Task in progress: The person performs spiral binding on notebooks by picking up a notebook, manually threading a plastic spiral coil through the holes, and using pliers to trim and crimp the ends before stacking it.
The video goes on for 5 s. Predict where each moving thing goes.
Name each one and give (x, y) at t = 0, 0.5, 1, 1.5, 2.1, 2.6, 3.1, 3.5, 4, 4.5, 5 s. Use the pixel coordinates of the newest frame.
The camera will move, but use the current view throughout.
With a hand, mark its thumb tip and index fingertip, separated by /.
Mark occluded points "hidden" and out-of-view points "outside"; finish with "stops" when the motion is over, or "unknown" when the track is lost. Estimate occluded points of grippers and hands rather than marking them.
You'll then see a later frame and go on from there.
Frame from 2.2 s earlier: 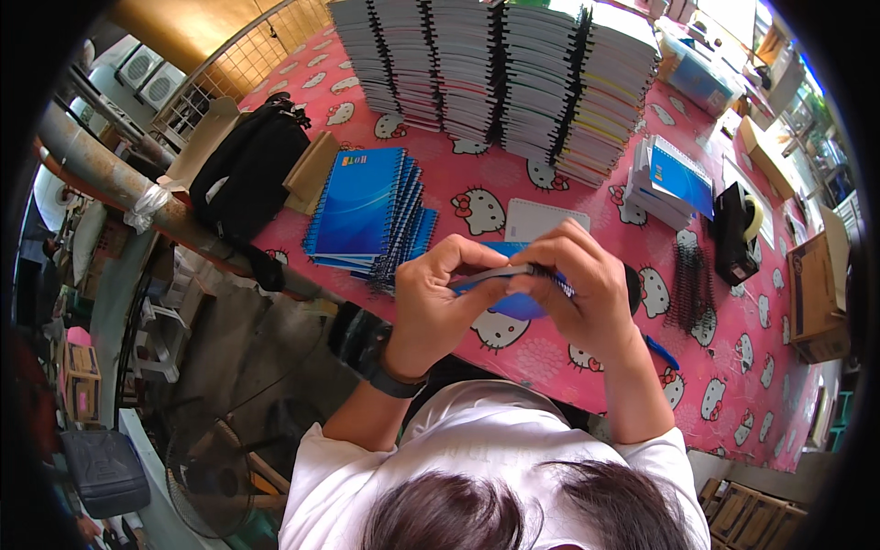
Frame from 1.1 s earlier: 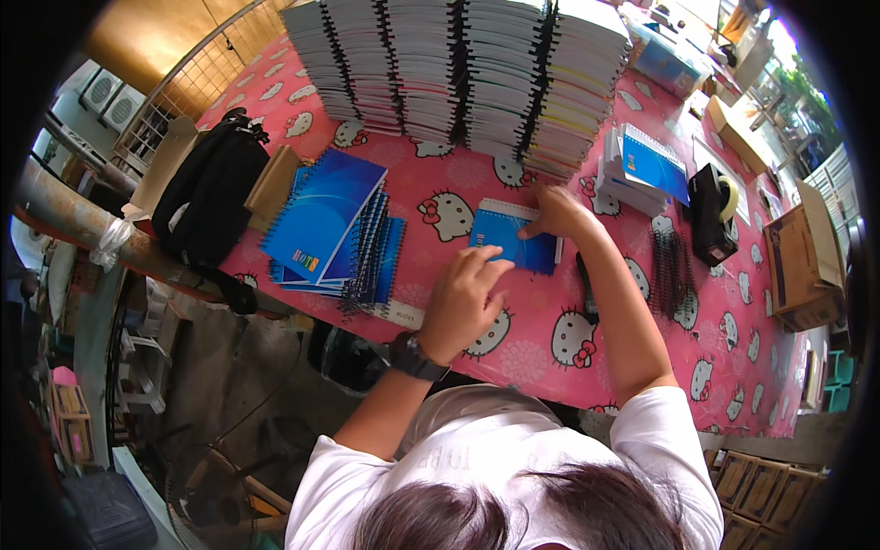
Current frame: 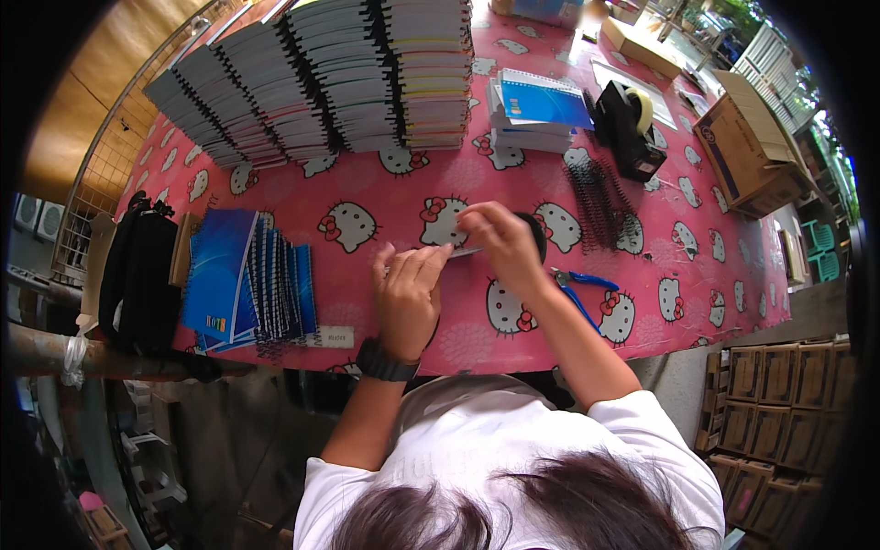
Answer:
blue notebook with punched pages: (437, 258) (451, 261) (451, 269) (448, 268) (439, 276) (442, 276) (447, 281) (431, 282) (440, 283) (439, 285) (441, 290)
black plastic spiral coil: hidden (597, 203) (532, 263) (527, 266) (524, 283) (514, 292) (531, 306) (517, 304) (517, 300) (499, 290) (503, 296)
black curved rubber pad: (529, 236) (529, 236) (529, 236) (529, 236) (529, 236) (501, 244) (520, 242) (512, 271) (505, 264) (499, 258) (496, 263)
left hand: (432, 269)/(442, 242) (455, 268)/(468, 249) (458, 269)/(465, 257) (455, 269)/(462, 260) (484, 286)/(479, 263) (493, 291)/(485, 275) (487, 294)/(478, 273) (465, 298)/(457, 268) (470, 298)/(453, 253) (457, 289)/(452, 272) (460, 296)/(458, 280)
right hand: (468, 220)/(472, 208) (596, 178)/(598, 169) (522, 263)/(512, 251) (518, 267)/(507, 256) (507, 282)/(490, 246) (522, 288)/(498, 237) (526, 261)/(512, 243) (523, 297)/(497, 277) (523, 282)/(492, 264) (522, 274)/(488, 256) (519, 282)/(488, 259)

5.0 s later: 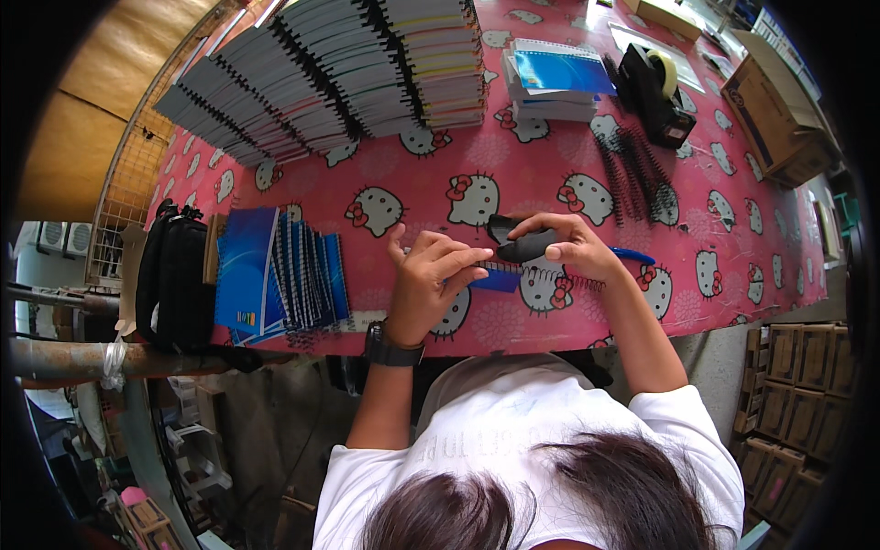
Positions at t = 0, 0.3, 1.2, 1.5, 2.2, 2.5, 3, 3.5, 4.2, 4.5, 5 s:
blue notebook with punched pages: (467, 271) (473, 280) (459, 272) (464, 274) (479, 271) (467, 273) (455, 281) (409, 291) (273, 252) (272, 270) (293, 258)
black plastic spiral coil: (531, 274) (524, 282) (498, 279) (487, 272) (494, 259) (492, 245) (496, 259) (439, 258) (305, 264) (297, 274) (336, 259)
black curved rubber pad: (521, 241) (521, 244) (491, 265) (489, 248) (476, 203) (469, 207) stops
stack of blue spiral-bound notebooks: (290, 279) (290, 279) (290, 279) (290, 279) (290, 279) (290, 279) (290, 279) (290, 279) (286, 278) (282, 280) (308, 268)
left hand: (487, 276)/(485, 259) (493, 281)/(480, 255) (462, 271)/(439, 254) (465, 270)/(442, 254) (474, 267)/(452, 246) (472, 256)/(455, 242) (468, 266)/(453, 256) (427, 288)/(365, 237) (255, 309)/(233, 303) (222, 318)/(223, 294) (276, 299)/(289, 277)
right hand: (546, 258)/(514, 236) (544, 267)/(515, 244) (521, 273)/(486, 250) (506, 256)/(490, 241) (490, 228)/(482, 179) (461, 255)/(455, 222) (462, 262)/(462, 243) (426, 240)/(419, 232) (278, 178)/(275, 182) (270, 183)/(270, 198) (346, 257)/(349, 242)

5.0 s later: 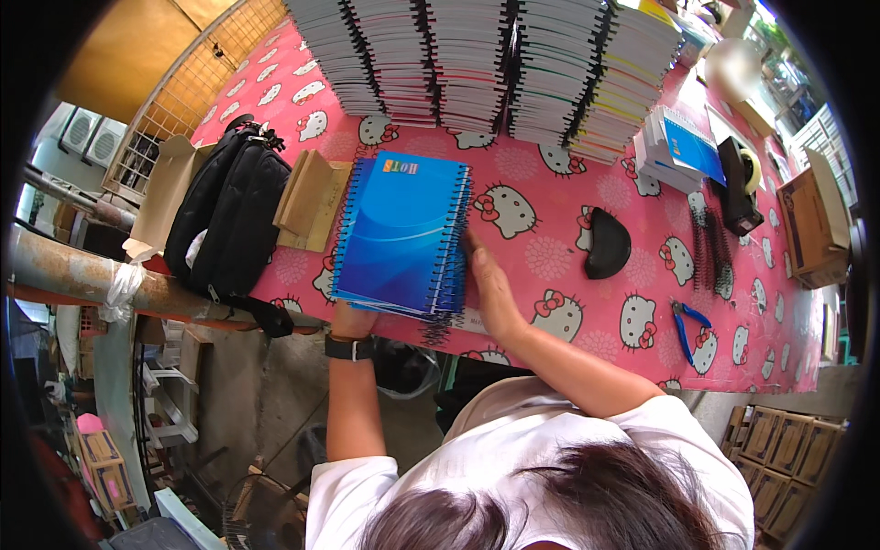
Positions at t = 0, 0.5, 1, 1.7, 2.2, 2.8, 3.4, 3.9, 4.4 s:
blue notebook with punched pages: (404, 230) (414, 235) (402, 223) (351, 163) (375, 162) stops
black plastic spiral coil: (447, 245) (461, 246) (447, 230) (374, 171) hidden hidden hidden hidden hidden
stack of blue spiral-bound notebooks: (404, 245) (412, 248) (412, 239) (374, 185) (392, 187) stops
stack of unbound blue notebooks: (681, 151) (681, 151) (681, 151) (681, 151) (681, 151) (667, 175) (565, 211) (558, 217) (547, 221)
loose white-backed cover sheet: hidden hidden hidden hidden hidden hidden (674, 168) (644, 161) (647, 164)
left hand: (358, 268)/(377, 247) (352, 254)/(383, 227) (306, 246)/(340, 202) (353, 268)/(337, 241) (619, 204)/(609, 174) (643, 220)/(636, 176) (509, 242)/(524, 218) (484, 207)/(496, 193) (469, 209)/(484, 199)
right hand: (477, 248)/(461, 231) (490, 238)/(468, 208) (486, 233)/(485, 188) (496, 260)/(496, 213) (704, 213)/(692, 205) (691, 167)/(673, 162) (605, 188)/(578, 177) (653, 180)/(657, 153) (655, 182)/(654, 150)

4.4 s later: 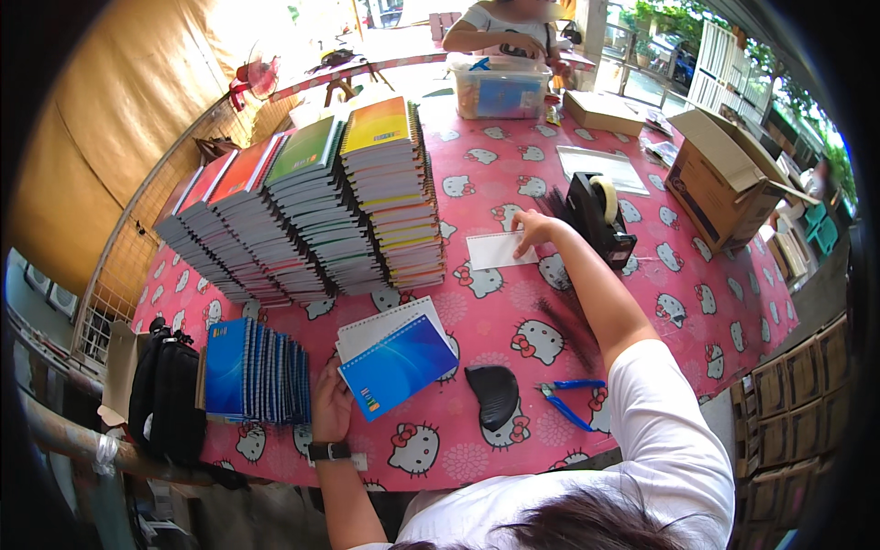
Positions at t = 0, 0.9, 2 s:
loose white-backed cover sheet: (500, 250) (502, 274) (442, 303)
left hand: (327, 370)/(342, 356) (343, 367)/(354, 353) (402, 364)/(396, 333)
right hand: (518, 261)/(513, 228) (513, 275)/(507, 256) (459, 298)/(445, 283)

